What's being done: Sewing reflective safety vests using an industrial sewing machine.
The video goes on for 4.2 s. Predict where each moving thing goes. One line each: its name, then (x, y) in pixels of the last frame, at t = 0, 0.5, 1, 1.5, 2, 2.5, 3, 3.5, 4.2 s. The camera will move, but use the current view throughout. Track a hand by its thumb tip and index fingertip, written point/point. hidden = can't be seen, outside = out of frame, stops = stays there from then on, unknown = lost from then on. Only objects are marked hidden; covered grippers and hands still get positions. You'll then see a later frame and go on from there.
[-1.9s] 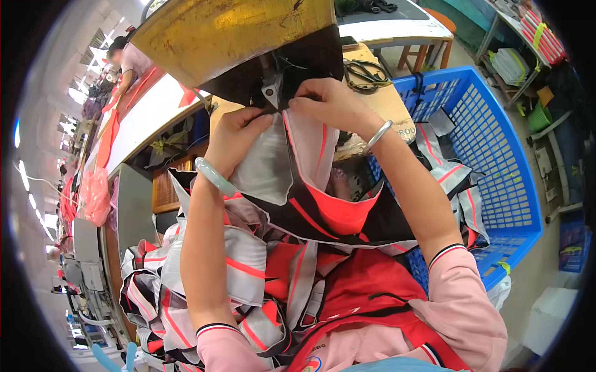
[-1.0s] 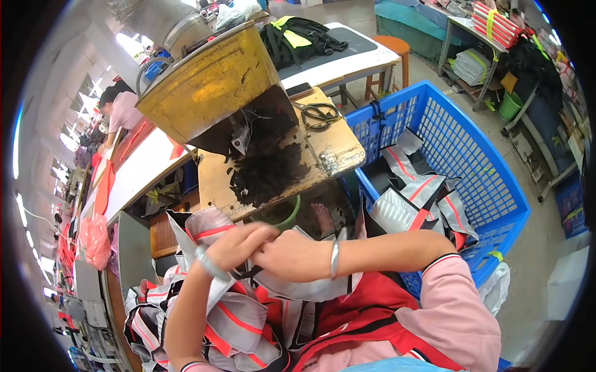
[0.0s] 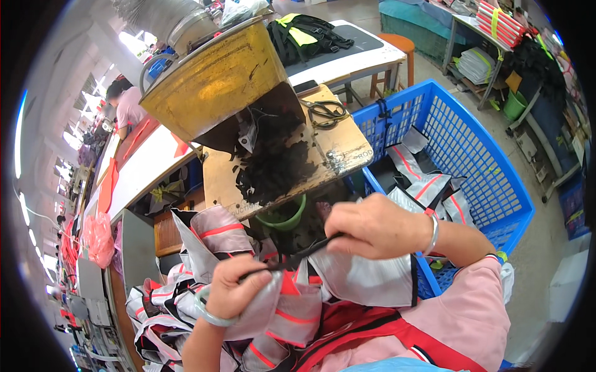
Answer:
grey, black and neon-red vest panel: (363, 274) (339, 232) (333, 221) (329, 211) (434, 225) (459, 160) (422, 209) stops
grey, black and neon-red vest panel: (279, 307) (263, 251) (259, 240) (254, 233) (268, 276) (269, 281) (263, 253) (271, 239) (271, 233)
left hand: (269, 277)/(267, 272) (237, 186)/(244, 189) (232, 169)/(238, 169) (225, 160)/(230, 160) (266, 234)/(265, 231) (257, 241)/(258, 237) (253, 190)/(253, 192) (247, 167)/(252, 170) (241, 153)/(246, 155)
right hand: (335, 250)/(339, 235) (287, 168)/(290, 165) (274, 154)/(277, 152) (270, 144)/(274, 143) (492, 145)/(485, 141) (538, 64)/(541, 57) (274, 180)/(272, 179) (264, 159)/(264, 165) (260, 145)/(259, 149)

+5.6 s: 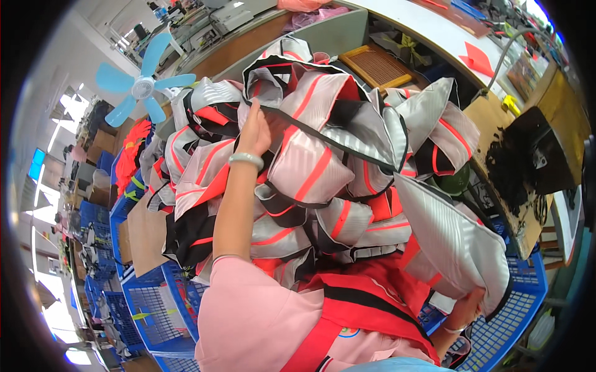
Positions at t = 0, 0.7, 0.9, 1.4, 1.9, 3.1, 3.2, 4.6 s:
grey, black and neon-red vest panel: (410, 209) (388, 202) (396, 197) (368, 193) (370, 240) (470, 251) (472, 250) (483, 199)
left hand: (258, 97)/(277, 101) (241, 1)/outside outside unknown
right hand: (469, 288)/(477, 282) (460, 277)/(468, 266) (456, 279)/(465, 267) (442, 266)/(456, 250) (484, 290)/(492, 278) (513, 266)/(518, 258) (514, 262)/(523, 255) (524, 182)/(519, 182)

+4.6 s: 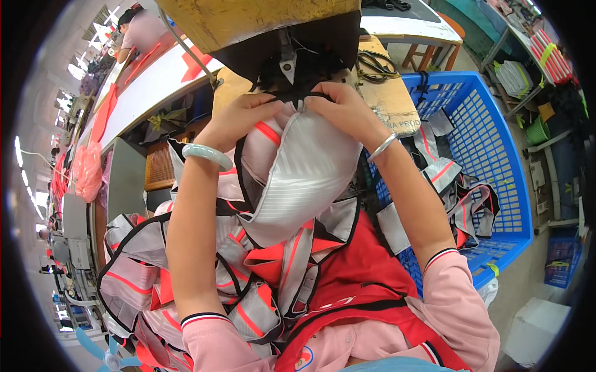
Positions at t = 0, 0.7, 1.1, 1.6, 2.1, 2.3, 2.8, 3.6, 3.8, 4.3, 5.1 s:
grey, black and neon-red vest panel: (298, 177) (290, 165) (299, 194) (296, 187) (288, 177) (289, 176) (291, 177) (352, 201) (357, 199) (336, 218) (302, 192)
left hand: (279, 107)/(277, 105) (271, 88)/(269, 89) (290, 135)/(291, 129) (293, 124)/(291, 123) (280, 107)/(280, 108) (281, 103)/(280, 103) (278, 97)/(275, 94) (331, 166)/(331, 155) (322, 155)/(321, 146) (306, 154)/(303, 151) (284, 100)/(277, 96)
right hand: (309, 102)/(310, 105) (303, 84)/(302, 86) (343, 125)/(333, 133) (318, 108)/(319, 110) (299, 89)/(300, 94) (299, 86)/(298, 90) (315, 70)/(310, 75) (406, 136)/(399, 123) (414, 131)/(422, 106) (337, 137)/(337, 128) (307, 85)/(306, 86)

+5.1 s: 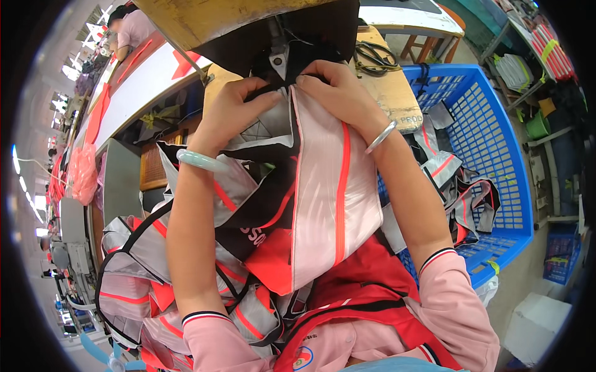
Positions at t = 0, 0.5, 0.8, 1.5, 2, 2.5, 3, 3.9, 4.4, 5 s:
grey, black and neon-red vest panel: (298, 195) (299, 200) (308, 252) (306, 216) (300, 195) (305, 202) (362, 242) (362, 210) (352, 187) (376, 199)
grey, black and neon-red vest panel: hidden hidden hidden (141, 277) (141, 277) (141, 277) (141, 277) (246, 212) (234, 183) (221, 184)
left hand: (277, 97)/(269, 93) (280, 108)/(274, 112) (339, 154)/(316, 155) (272, 131)/(265, 132) (255, 92)/(255, 99) (259, 115)/(257, 118) (349, 158)/(344, 151) (274, 139)/(268, 140) (260, 95)/(259, 103) (232, 104)/(234, 109)
right hand: (302, 80)/(301, 81) (327, 96)/(323, 87) (293, 197)/(289, 185) (327, 116)/(329, 111) (306, 83)/(309, 81) (355, 99)/(356, 95) (345, 194)/(348, 126) (331, 123)/(333, 122) (305, 85)/(314, 87) (385, 81)/(382, 84)

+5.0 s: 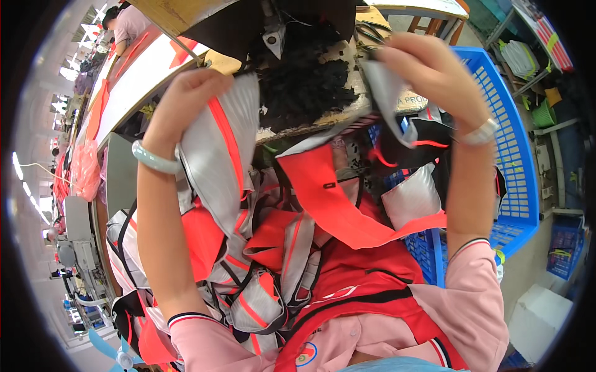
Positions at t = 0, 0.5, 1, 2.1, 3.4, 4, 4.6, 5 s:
grey, black and neon-red vest panel: (382, 181) (490, 163) (477, 172) stops
grey, black and neon-red vest panel: (219, 167) (231, 256) (249, 258) (270, 175) (256, 251) (245, 311) (295, 197) (294, 160)
left hand: (229, 84)/(232, 90) (327, 154)/(318, 150) (247, 229)/(229, 203) (269, 81)/(263, 79) (307, 166)/(295, 161) (276, 226)/(255, 229) (277, 103)/(264, 107) (271, 82)/(258, 90)
right hand: (390, 56)/(387, 60) (555, 112)/(552, 84) (298, 202)/(296, 188) (317, 68)/(330, 67) (269, 211)/(262, 195) (326, 205)/(325, 194) (325, 93)/(329, 87) (312, 72)/(316, 67)

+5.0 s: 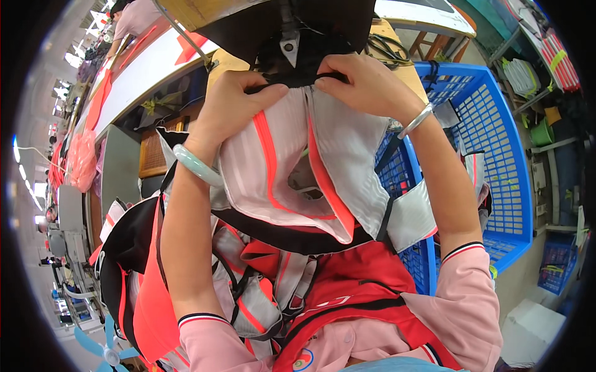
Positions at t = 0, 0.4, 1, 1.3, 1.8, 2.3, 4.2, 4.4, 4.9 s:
grey, black and neon-red vest panel: (303, 172) (298, 164) (291, 161) (304, 198) (299, 247) (299, 250) (338, 231) (338, 248) (350, 266)
black and neon-red vest panel with grey lining: (140, 274) (140, 274) (140, 274) (140, 274) (140, 274) (140, 274) (177, 273) (180, 292) (190, 329)
left hand: (281, 91)/(266, 97) (273, 81)/(263, 92) (268, 67)/(262, 76) (270, 104)/(260, 112) (254, 195)/(246, 176) (230, 203)/(238, 182) (330, 148)/(325, 143) (345, 170)/(336, 168) (339, 299)/(332, 295)
right hand: (323, 84)/(326, 79) (312, 74)/(315, 68) (313, 63)/(314, 58) (354, 105)/(352, 82) (276, 196)/(279, 165) (279, 206)/(284, 177) (348, 194)/(333, 143) (345, 193)/(330, 139) (360, 212)/(356, 209)

